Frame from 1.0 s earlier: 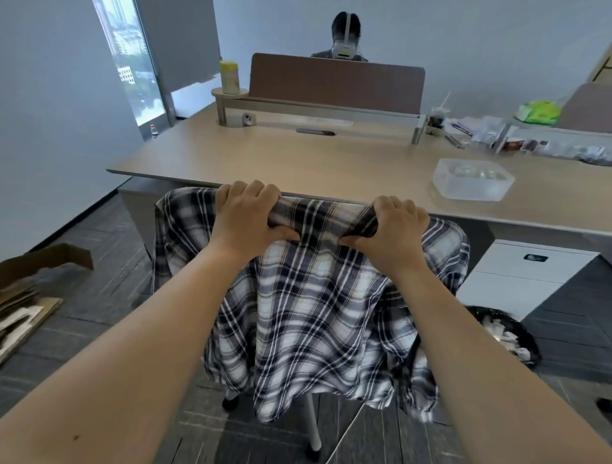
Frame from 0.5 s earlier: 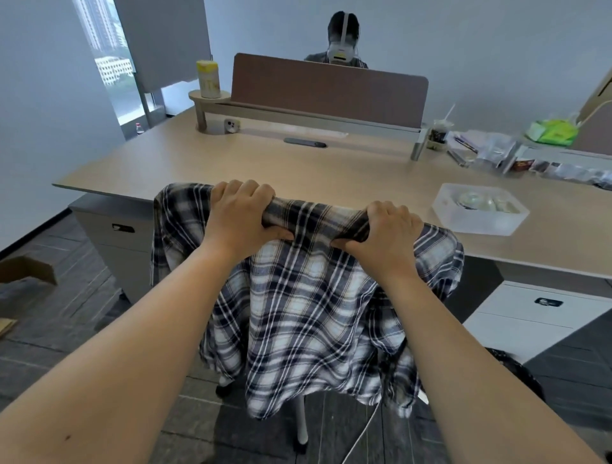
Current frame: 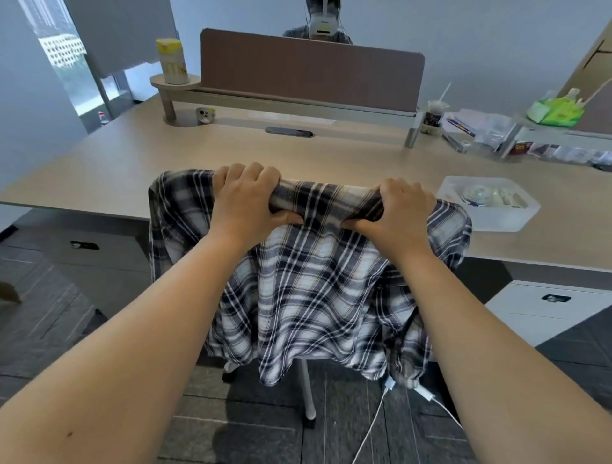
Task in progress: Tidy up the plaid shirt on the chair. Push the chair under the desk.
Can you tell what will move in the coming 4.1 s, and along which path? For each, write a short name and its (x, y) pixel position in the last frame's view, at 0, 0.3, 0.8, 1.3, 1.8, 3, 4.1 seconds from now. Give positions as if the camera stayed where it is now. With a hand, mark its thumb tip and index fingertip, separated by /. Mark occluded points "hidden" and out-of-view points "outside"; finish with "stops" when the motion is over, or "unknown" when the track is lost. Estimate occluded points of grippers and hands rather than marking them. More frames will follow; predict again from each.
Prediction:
left hand: (302, 215)/(271, 183) (304, 211)/(275, 177) (367, 243)/(365, 213) outside unknown
right hand: (344, 212)/(380, 203) (346, 207)/(384, 194) (417, 240)/(419, 246) outside unknown

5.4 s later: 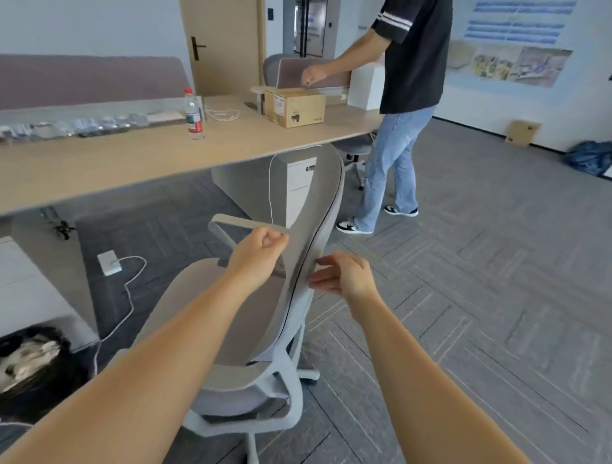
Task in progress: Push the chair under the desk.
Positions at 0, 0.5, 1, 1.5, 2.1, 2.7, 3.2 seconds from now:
gray mesh office chair: (277, 316) (263, 318) (247, 322) (229, 322) (213, 280) (203, 235) (193, 214)
left hand: (284, 231)/(282, 233) (284, 250)/(270, 257) (225, 261)/(208, 234) (206, 246)/(174, 234) (180, 200)/(156, 192) (187, 153)/(161, 151) (179, 136)/(159, 136)
right hand: (333, 253)/(317, 264) (352, 236)/(349, 223) (280, 250)/(303, 205) (253, 248)/(281, 228) (222, 202)/(247, 189) (218, 156)/(235, 149) (209, 134)/(223, 128)

